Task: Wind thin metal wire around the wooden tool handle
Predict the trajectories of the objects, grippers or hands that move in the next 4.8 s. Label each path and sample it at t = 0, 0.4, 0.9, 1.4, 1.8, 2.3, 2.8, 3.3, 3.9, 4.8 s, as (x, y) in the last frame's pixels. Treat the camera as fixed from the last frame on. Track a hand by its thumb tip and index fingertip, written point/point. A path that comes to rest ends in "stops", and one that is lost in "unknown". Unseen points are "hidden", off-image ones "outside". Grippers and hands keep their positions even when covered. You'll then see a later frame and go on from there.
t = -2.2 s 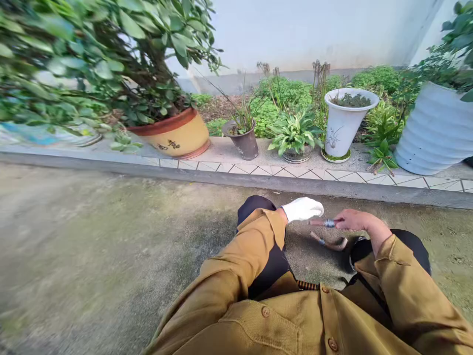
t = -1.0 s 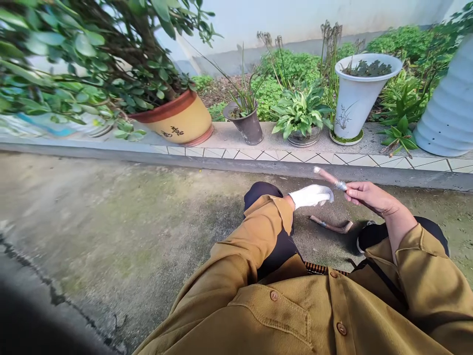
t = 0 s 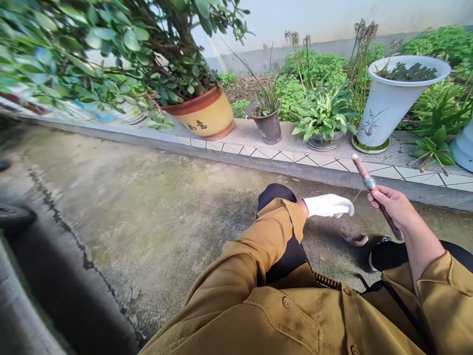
straight wooden handle with wire coil: (374, 191) (356, 230) (373, 189) (359, 222) (371, 192) (356, 226) (366, 207) (382, 194) (357, 233) (357, 219)
thin metal wire: (358, 194) (351, 221) (358, 197) (353, 215) (359, 201) (351, 218) (356, 205) (361, 197) (350, 219) (351, 214)
right hand: (369, 192)/(368, 198) (363, 236)/(365, 239) (371, 195)/(370, 199) (366, 231)/(364, 234) (371, 197)/(370, 199) (363, 235)/(365, 238) (372, 213)/(370, 215) (380, 198)/(377, 204) (365, 242)/(365, 244) (361, 226)/(364, 230)

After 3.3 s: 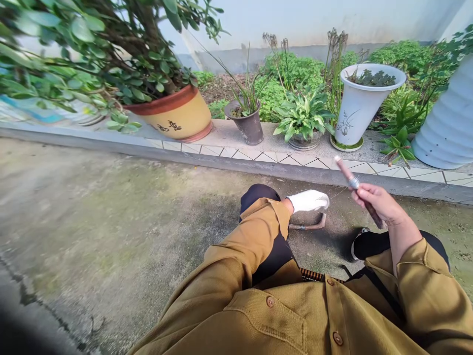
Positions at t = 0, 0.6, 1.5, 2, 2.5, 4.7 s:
straight wooden handle with wire coil: (357, 188) (337, 227) (337, 214) (340, 205) (358, 188) (341, 214)
thin metal wire: (339, 193) (331, 214) (332, 210) (334, 205) (340, 190) (335, 213)
left hand: (328, 205)/(324, 210) (327, 201)/(327, 206) (328, 207)/(326, 210) (328, 212)/(325, 215) (332, 203)/(331, 208) (331, 218)/(329, 220)
right hand: (355, 193)/(354, 198) (344, 234)/(345, 236) (341, 219)/(343, 224) (344, 212)/(344, 213) (355, 191)/(349, 192) (345, 219)/(346, 221)

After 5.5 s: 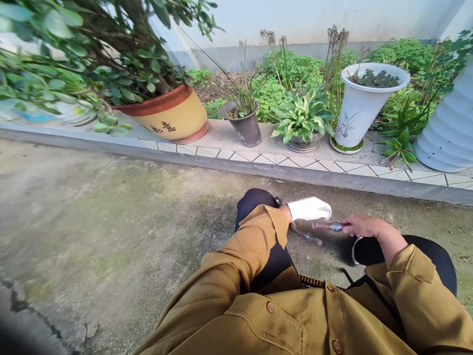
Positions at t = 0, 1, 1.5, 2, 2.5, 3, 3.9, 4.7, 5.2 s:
straight wooden handle with wire coil: (338, 227) (339, 230) (350, 198) (362, 197) (341, 232) (353, 195) (349, 202) (351, 194) (347, 203)
thin metal wire: (333, 221) (332, 217) (339, 206) (342, 197) (333, 220) (340, 204) stops
left hand: (328, 218)/(326, 219) (327, 206)/(327, 211) (332, 215)/(330, 221) (332, 210)/(331, 216) (329, 211)/(327, 216) (332, 218)/(330, 223) (332, 219)/(330, 224) (334, 215)/(331, 220) (332, 208)/(331, 213)
right hand: (343, 232)/(343, 234) (346, 236)/(347, 237) (351, 204)/(352, 208) (359, 198)/(355, 201) (348, 240)/(349, 242) (354, 201)/(355, 206) (353, 208)/(352, 210) (351, 199)/(352, 204) (347, 208)/(347, 214)

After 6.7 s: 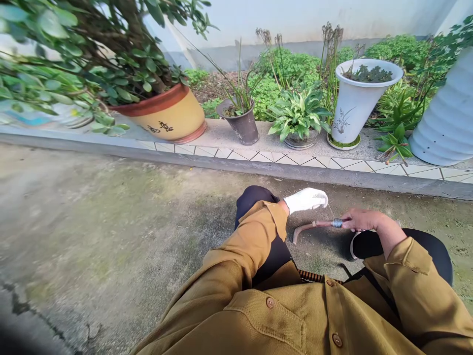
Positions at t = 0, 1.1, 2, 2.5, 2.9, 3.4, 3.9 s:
straight wooden handle with wire coil: (338, 224) (356, 195) (359, 191) (335, 227) (358, 190) (338, 218) (360, 189)
thin metal wire: (331, 212) (339, 198) (339, 191) (329, 216) (339, 192) (331, 214) (339, 195)
right hand: (341, 229)/(344, 232) (350, 199)/(351, 205) (354, 189)/(350, 194) (340, 232)/(344, 234) (355, 189)/(351, 192) (340, 223)/(343, 225) (355, 186)/(353, 190)

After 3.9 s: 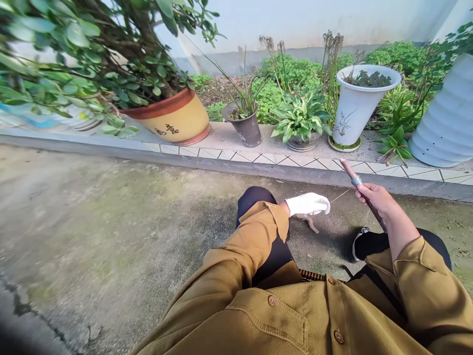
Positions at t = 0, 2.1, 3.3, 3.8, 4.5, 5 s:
straight wooden handle with wire coil: (361, 189) (337, 225) (361, 192) (339, 226) (342, 208) (357, 189)
curved wooden stick with wire: (310, 222) (300, 226) (300, 222) (300, 227) (313, 226) (305, 226)
thin metal wire: (341, 195) (331, 212) (342, 196) (332, 213) (334, 206) (341, 197)
left hand: (328, 209)/(327, 214) (325, 200)/(325, 205) (334, 215)/(332, 220) (329, 206)/(326, 209) (328, 205)/(326, 210) (332, 211)/(330, 215)
right hand: (356, 186)/(354, 190) (343, 231)/(344, 233) (354, 186)/(350, 191) (342, 232)/(346, 235) (344, 213)/(346, 215) (353, 190)/(355, 197)

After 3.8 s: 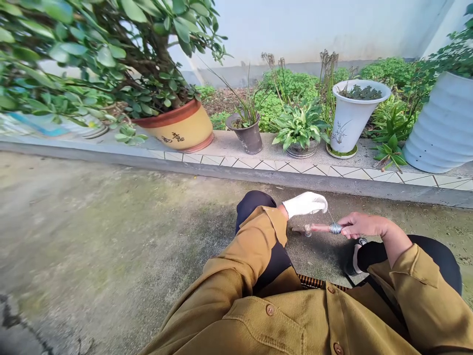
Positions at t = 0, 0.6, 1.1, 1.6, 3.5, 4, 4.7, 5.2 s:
straight wooden handle with wire coil: (338, 230) (341, 213) (355, 193) (344, 213) (342, 217) (342, 218) (344, 212) (340, 196)
curved wooden stick with wire: (300, 231) (313, 229) (305, 229) hidden (300, 228) (295, 230) (310, 233) (298, 239)
thin metal wire: (330, 217) (332, 210) (339, 201) (335, 209) (334, 212) (332, 216) (335, 212) (335, 200)
right hand: (341, 235)/(345, 238) (343, 217)/(345, 220) (351, 195)/(353, 201) (344, 223)/(346, 226) (345, 222)/(347, 226) (345, 223)/(348, 226) (346, 218)/(348, 220) (342, 198)/(344, 204)

